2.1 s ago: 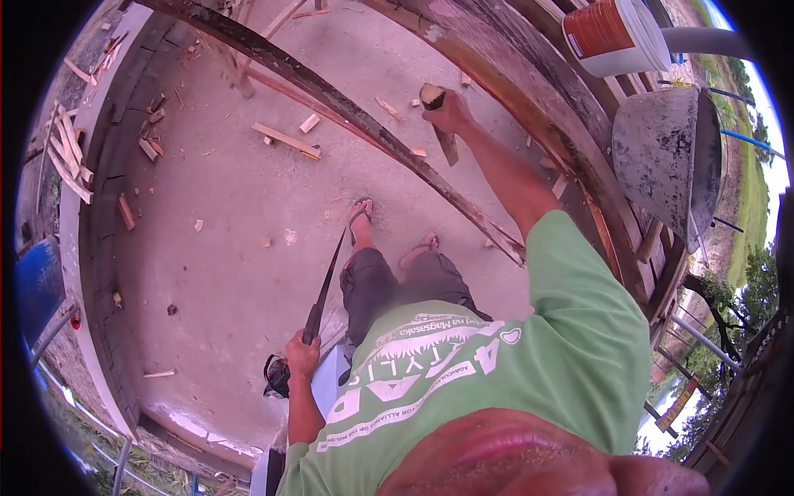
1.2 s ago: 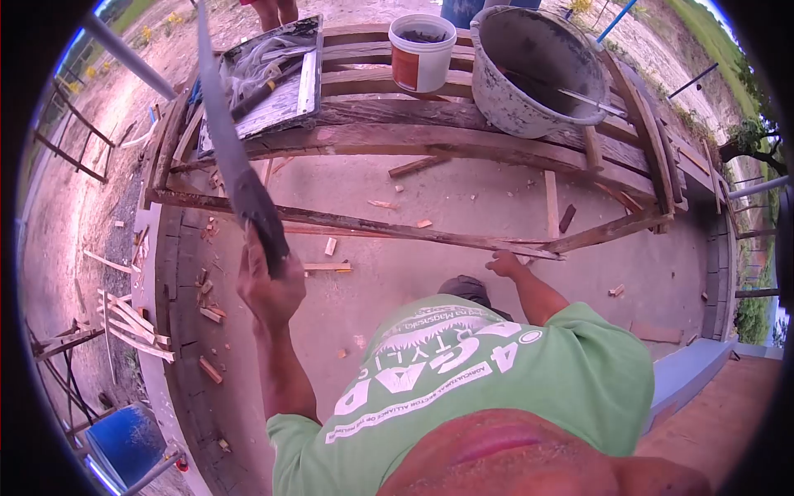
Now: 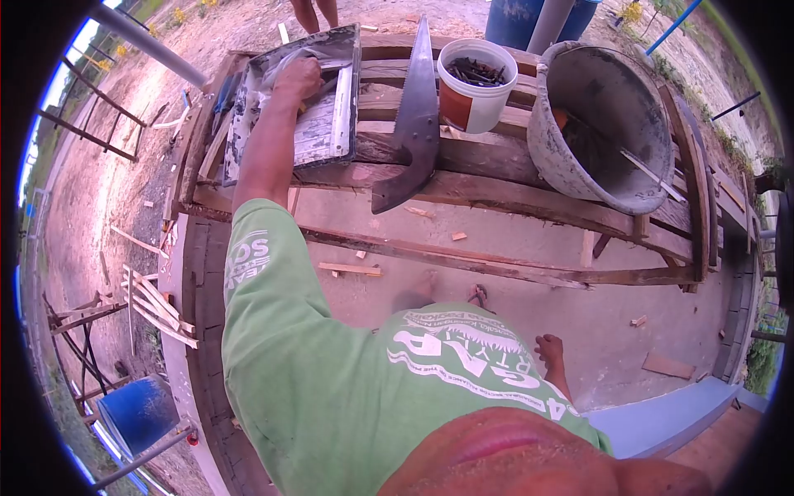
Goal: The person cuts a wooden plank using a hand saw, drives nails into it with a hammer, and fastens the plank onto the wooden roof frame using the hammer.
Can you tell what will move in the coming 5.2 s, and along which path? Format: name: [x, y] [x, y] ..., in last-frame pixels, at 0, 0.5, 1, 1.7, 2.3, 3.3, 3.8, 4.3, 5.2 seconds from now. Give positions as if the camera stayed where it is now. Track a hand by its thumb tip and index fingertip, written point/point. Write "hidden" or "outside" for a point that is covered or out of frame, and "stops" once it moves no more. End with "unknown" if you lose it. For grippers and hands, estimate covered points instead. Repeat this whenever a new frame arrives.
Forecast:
claw hammer with wooden handle: [641, 224] [641, 224] [641, 224] [641, 224] [639, 163] [666, 250] [671, 281] [665, 276] [629, 289]
long dark wooden plank: [692, 180] [692, 180] [692, 180] [692, 180] [692, 180] [692, 180] [692, 180] [692, 180] [728, 238]
small metal nails: hidden [308, 62] [448, 136] [669, 363] hidden [693, 278] [706, 296] [712, 257] hidden
left hand: [316, 81]/[315, 75] [311, 62]/[310, 65] [259, 39]/[266, 42] [646, 323]/[642, 312] [652, 198]/[640, 158] [680, 278]/[679, 263] [687, 309]/[681, 294] [683, 295]/[676, 283] [647, 302]/[640, 294]
right hand: [537, 339]/[540, 337] [512, 346]/[513, 348] [527, 303]/[534, 299] [668, 361]/[670, 361] [692, 301]/[690, 297] [698, 277]/[689, 288] [709, 297]/[703, 295] [713, 259]/[708, 258] [702, 273]/[705, 275]

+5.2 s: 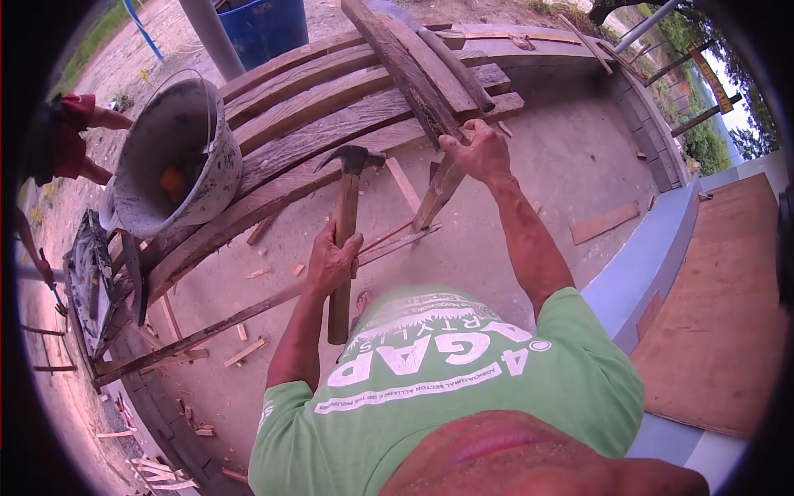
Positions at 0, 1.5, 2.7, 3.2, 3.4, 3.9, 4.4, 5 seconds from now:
claw hammer with wooden handle: [344, 236] [360, 235] [380, 122] [399, 145] [353, 106] [339, 100] [348, 95] [365, 143]
long dark wooden plank: [407, 68] [410, 80] [428, 84] [428, 84] [428, 84] [441, 89] stops
left hand: [361, 234]/[353, 231] [365, 245]/[358, 235] [390, 124]/[378, 80] [403, 154]/[402, 119] [372, 97]/[363, 63] [356, 78]/[347, 49] [366, 79]/[359, 47] [360, 144]/[346, 109]
right hand: [448, 132]/[467, 129] [461, 148]/[464, 131] [453, 117]/[448, 110] [455, 122]/[449, 114] [458, 124]/[453, 118] [464, 147]/[475, 126] [457, 148]/[469, 132] [456, 140]/[456, 151]

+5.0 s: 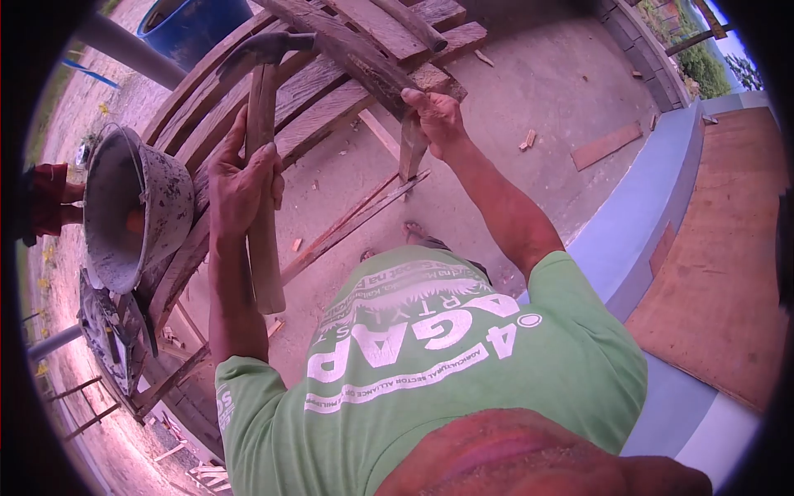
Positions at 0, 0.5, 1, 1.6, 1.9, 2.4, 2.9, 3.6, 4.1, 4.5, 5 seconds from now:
claw hammer with wooden handle: [259, 155] [276, 217] [283, 192] [279, 165] [277, 138] [282, 128] [270, 130] [242, 113] [263, 124] [253, 100] [266, 82]
long dark wooden plank: [347, 52] [338, 50] [321, 62] [321, 62] [321, 62] [321, 62] [321, 62] [321, 62] [338, 52] [337, 43] [338, 36]
left hand: [271, 145]/[253, 107] [286, 218]/[262, 178] [295, 205]/[275, 153] [293, 177]/[279, 119] [293, 142]/[277, 85] [301, 121]/[297, 60] [289, 129]/[283, 66] [287, 101]/[293, 53] [298, 113]/[298, 67] [292, 77]/[290, 38] [294, 67]/[295, 27]
right hand: [402, 94]/[407, 105] [422, 81]/[389, 105] [454, 136]/[433, 129] [391, 61]/[388, 60] [394, 65]/[388, 64] [390, 68]/[387, 65] [381, 70]/[382, 66] [375, 71]/[379, 69] [373, 98]/[385, 65] [391, 93]/[398, 69] [396, 89]/[400, 71]

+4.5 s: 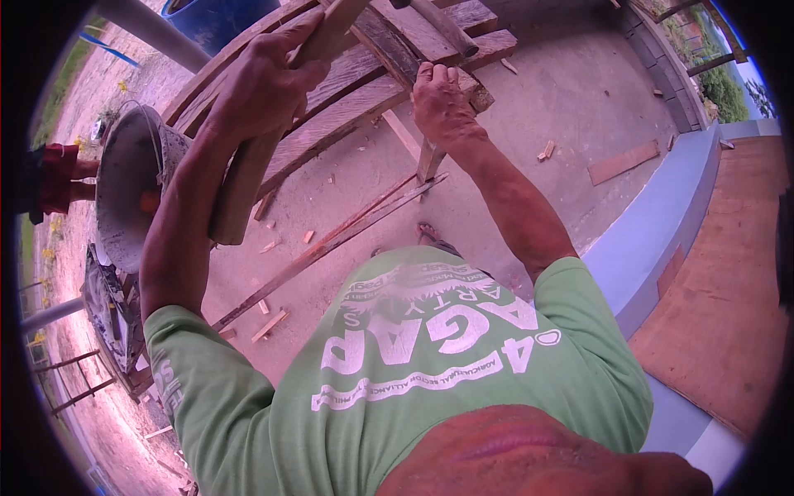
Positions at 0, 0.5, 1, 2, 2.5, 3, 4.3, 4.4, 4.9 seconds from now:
claw hammer with wooden handle: [283, 89] [297, 72] [323, 109] [273, 64] [308, 199] [318, 269] [506, 164] [519, 151] [540, 79]
long dark wooden plank: [378, 40] [379, 33] [372, 20] [406, 26] [407, 32] [313, 27] [662, 115] [653, 114] [601, 65]
left hand: [325, 70]/[324, 30] [328, 59]/[330, 19] [346, 92]/[355, 47] [306, 53]/[309, 11] [323, 207]/[317, 200] [330, 292]/[324, 267] [514, 165]/[505, 165] [527, 154]/[518, 153] [545, 83]/[538, 85]
right hand: [420, 94]/[429, 71] [425, 91]/[430, 73] [423, 97]/[439, 77] [422, 98]/[440, 75] [428, 115]/[450, 73] [343, 46]/[366, 21] [621, 152]/[628, 145] [617, 157]/[623, 152] [606, 115]/[608, 115]

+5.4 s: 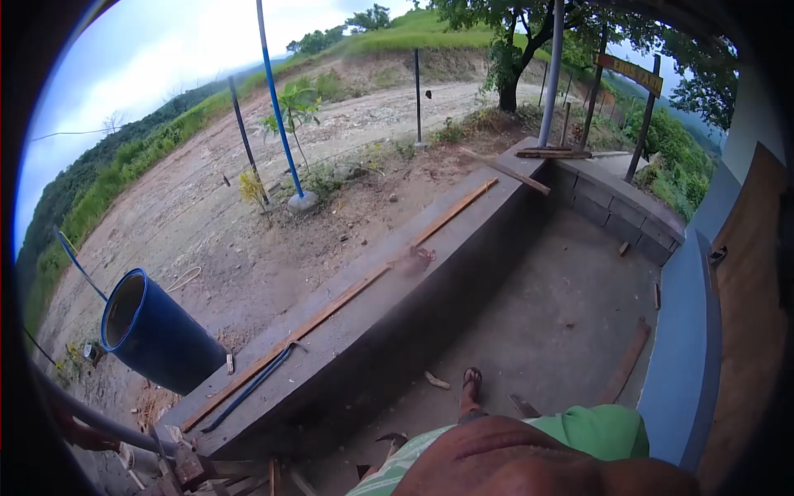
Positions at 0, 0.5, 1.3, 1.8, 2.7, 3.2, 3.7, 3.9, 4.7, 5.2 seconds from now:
claw hammer with wooden handle: [391, 451] [403, 335] [282, 139] [295, 175] [386, 4] outside outside outside outside outside
long dark wooden plank: [525, 407] [509, 273] [390, 121] [423, 154] outside outside outside outside outside outside
left hand: [405, 434]/[401, 429] [414, 333]/[402, 334] [291, 140]/[288, 141] [305, 173]/[301, 178] outside/[395, 3] outside outside outside outside outside
right hand: [531, 429]/[535, 424] [515, 282]/[517, 273] [374, 107]/[373, 98] [433, 153]/[441, 151] outside outside outside outside outside outside

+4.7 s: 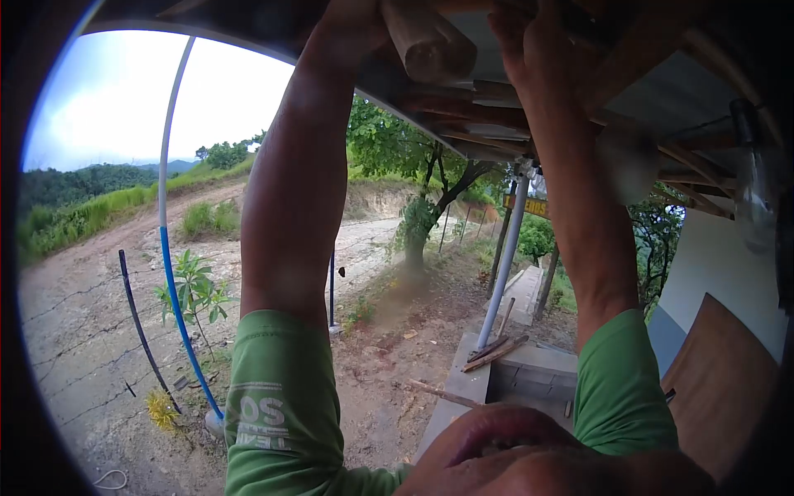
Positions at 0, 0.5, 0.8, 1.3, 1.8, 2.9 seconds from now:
claw hammer with wooden handle: [416, 31] [319, 119] [285, 190] [184, 99] [176, 113] [211, 122]
long dark wooden plank: [459, 10] [398, 11] [412, 14] [370, 22] [369, 21] outside
left hand: outside [342, 43]/[349, 30] [297, 179]/[263, 135] [199, 43]/[182, 43] [201, 65]/[191, 68] [226, 96]/[214, 82]

